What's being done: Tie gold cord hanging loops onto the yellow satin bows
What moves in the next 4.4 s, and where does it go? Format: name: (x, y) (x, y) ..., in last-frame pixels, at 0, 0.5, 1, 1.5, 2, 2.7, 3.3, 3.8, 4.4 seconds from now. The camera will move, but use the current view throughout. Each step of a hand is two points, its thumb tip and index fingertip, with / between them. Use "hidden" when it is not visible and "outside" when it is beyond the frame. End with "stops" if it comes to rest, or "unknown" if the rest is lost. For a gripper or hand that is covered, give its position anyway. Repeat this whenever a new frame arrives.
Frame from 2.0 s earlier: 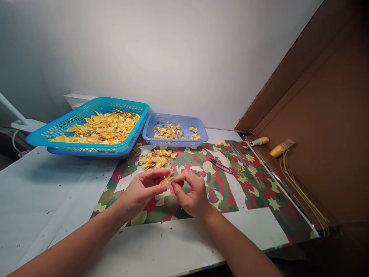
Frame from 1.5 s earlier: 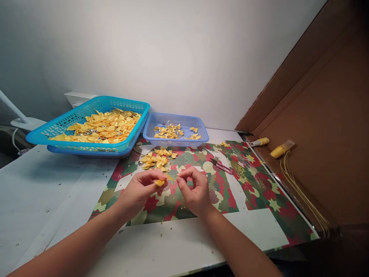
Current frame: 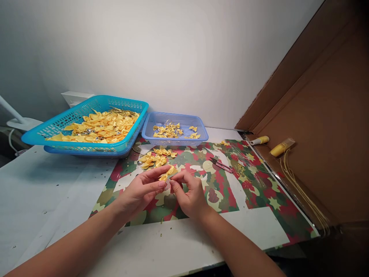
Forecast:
yellow satin bow: (168, 175) (168, 175) (169, 176) (170, 179) (166, 177) (168, 179) (168, 176) (169, 185) (173, 188)
thin gold cord: hidden hidden hidden hidden (170, 185) (171, 190) (172, 193) (176, 199) (178, 196)
left hand: (168, 182)/(168, 168) (166, 183)/(167, 169) (167, 184)/(168, 170) (168, 183)/(170, 172) (166, 181)/(165, 170) (168, 183)/(168, 172) (169, 180)/(168, 170) (175, 188)/(177, 179) (175, 192)/(178, 183)
right hand: (172, 183)/(172, 187) (172, 183)/(173, 187) (172, 183)/(173, 187) (171, 184)/(172, 188) (171, 184)/(170, 187) (171, 185)/(170, 189) (178, 177)/(175, 174) (176, 180)/(171, 178) (185, 173)/(180, 172)

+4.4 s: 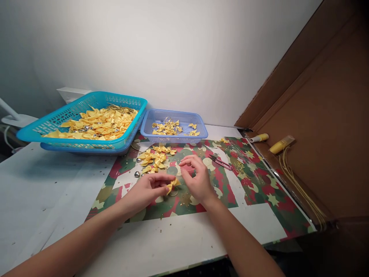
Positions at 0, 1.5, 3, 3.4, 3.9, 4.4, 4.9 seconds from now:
yellow satin bow: (172, 185) (170, 178) (165, 185) (168, 181) (169, 182) stops
thin gold cord: (177, 193) (173, 196) hidden (188, 174) (221, 169) (190, 182) (179, 188)
left hand: (175, 189)/(177, 180) (170, 181)/(172, 172) (170, 183)/(175, 181) (167, 183)/(173, 178) (168, 184)/(176, 179) (139, 178)/(143, 172) (147, 178)/(147, 180)
right hand: (184, 170)/(179, 169) (171, 183)/(171, 174) (167, 182)/(167, 184) (214, 150)/(212, 154) (317, 146)/(315, 147) (208, 152)/(206, 151) (170, 178)/(170, 178)

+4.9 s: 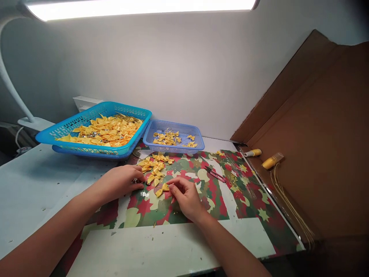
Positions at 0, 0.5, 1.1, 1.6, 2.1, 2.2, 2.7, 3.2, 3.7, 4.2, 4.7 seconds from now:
yellow satin bow: (162, 190) (162, 190) (162, 190) (162, 190) (162, 190) (162, 190) (162, 190) (162, 190) (162, 189) (165, 189) (169, 185)
thin gold cord: (175, 196) (169, 193) (168, 183) (169, 184) (169, 186) (169, 186) (169, 185) (171, 186) (195, 182) (197, 191) (173, 191)
small silver bell: (140, 182) (155, 175) (165, 180) (165, 184) (167, 186) (167, 187) (166, 185) (170, 188) (169, 195) stops
left hand: (145, 185)/(144, 187) (161, 172)/(157, 179) (168, 180)/(166, 177) (168, 182)/(166, 178) (170, 187)/(166, 191) (170, 186)/(165, 191) (166, 185)/(168, 186) (173, 189)/(172, 192) (170, 195)/(166, 199) (163, 191)/(160, 191) (170, 188)/(166, 192)
right hand: (167, 185)/(166, 186) (166, 188)/(163, 186) (167, 189)/(169, 181) (165, 192)/(169, 182) (165, 190)/(169, 183) (166, 190)/(168, 183) (170, 183)/(169, 188) (170, 183)/(170, 186) (228, 166)/(220, 172) (227, 165)/(223, 175) (175, 189)/(178, 197)

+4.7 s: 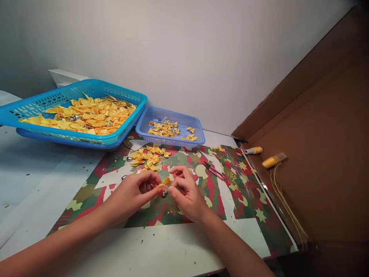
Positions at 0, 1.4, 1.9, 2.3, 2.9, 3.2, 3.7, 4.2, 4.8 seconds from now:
left hand: (164, 186)/(160, 190) (166, 188)/(158, 196) (164, 188)/(158, 195) (165, 191)/(161, 199) (161, 188)/(160, 193) stops

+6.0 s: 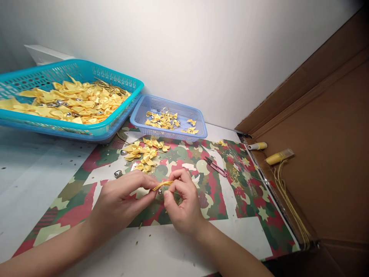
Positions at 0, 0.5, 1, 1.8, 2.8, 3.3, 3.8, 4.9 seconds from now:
yellow satin bow: (163, 185) (163, 185) (163, 184) (162, 185) (163, 179) (165, 186) (153, 176) (150, 173)
thin gold cord: hidden hidden hidden hidden (189, 175) (220, 157) (191, 164) (189, 166)
small silver bell: (160, 192) (161, 191) (160, 191) (159, 191) (161, 190) (163, 191) (147, 174) hidden
left hand: (155, 188)/(158, 192) (155, 191)/(159, 197) (152, 191)/(158, 196) (154, 189)/(157, 193) (158, 181)/(160, 186) (162, 191)/(166, 190) (150, 174)/(147, 174) (158, 173)/(157, 169)
right hand: (167, 194)/(173, 202) (167, 193)/(171, 203) (164, 187)/(165, 197) (158, 194)/(161, 188) (226, 159)/(221, 162) (340, 104)/(322, 114) (234, 138)/(234, 147) (230, 148)/(225, 150)

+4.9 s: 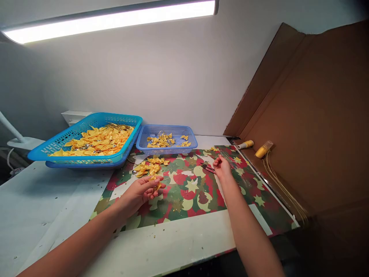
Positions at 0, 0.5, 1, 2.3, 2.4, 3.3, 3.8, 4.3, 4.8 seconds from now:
yellow satin bow: (157, 182) (161, 205) (182, 224) (179, 226) stops
thin gold cord: (187, 172) (191, 181) (188, 186) (185, 198) (185, 198) (182, 198) (184, 201) stops
left hand: (163, 181)/(162, 178) (169, 207)/(168, 212) (182, 240)/(186, 220) (147, 166)/(147, 168) (148, 166)/(147, 169) (149, 159)/(146, 161) (175, 177)/(171, 181) (169, 179)/(163, 187) (164, 173)/(165, 177)
right hand: (220, 151)/(216, 153) (221, 148)/(218, 149) (196, 143)/(197, 145) (186, 171)/(182, 171) (186, 171)/(182, 171) (186, 171)/(182, 170) (176, 175)/(167, 175) (182, 170)/(179, 173) (175, 174)/(176, 177)

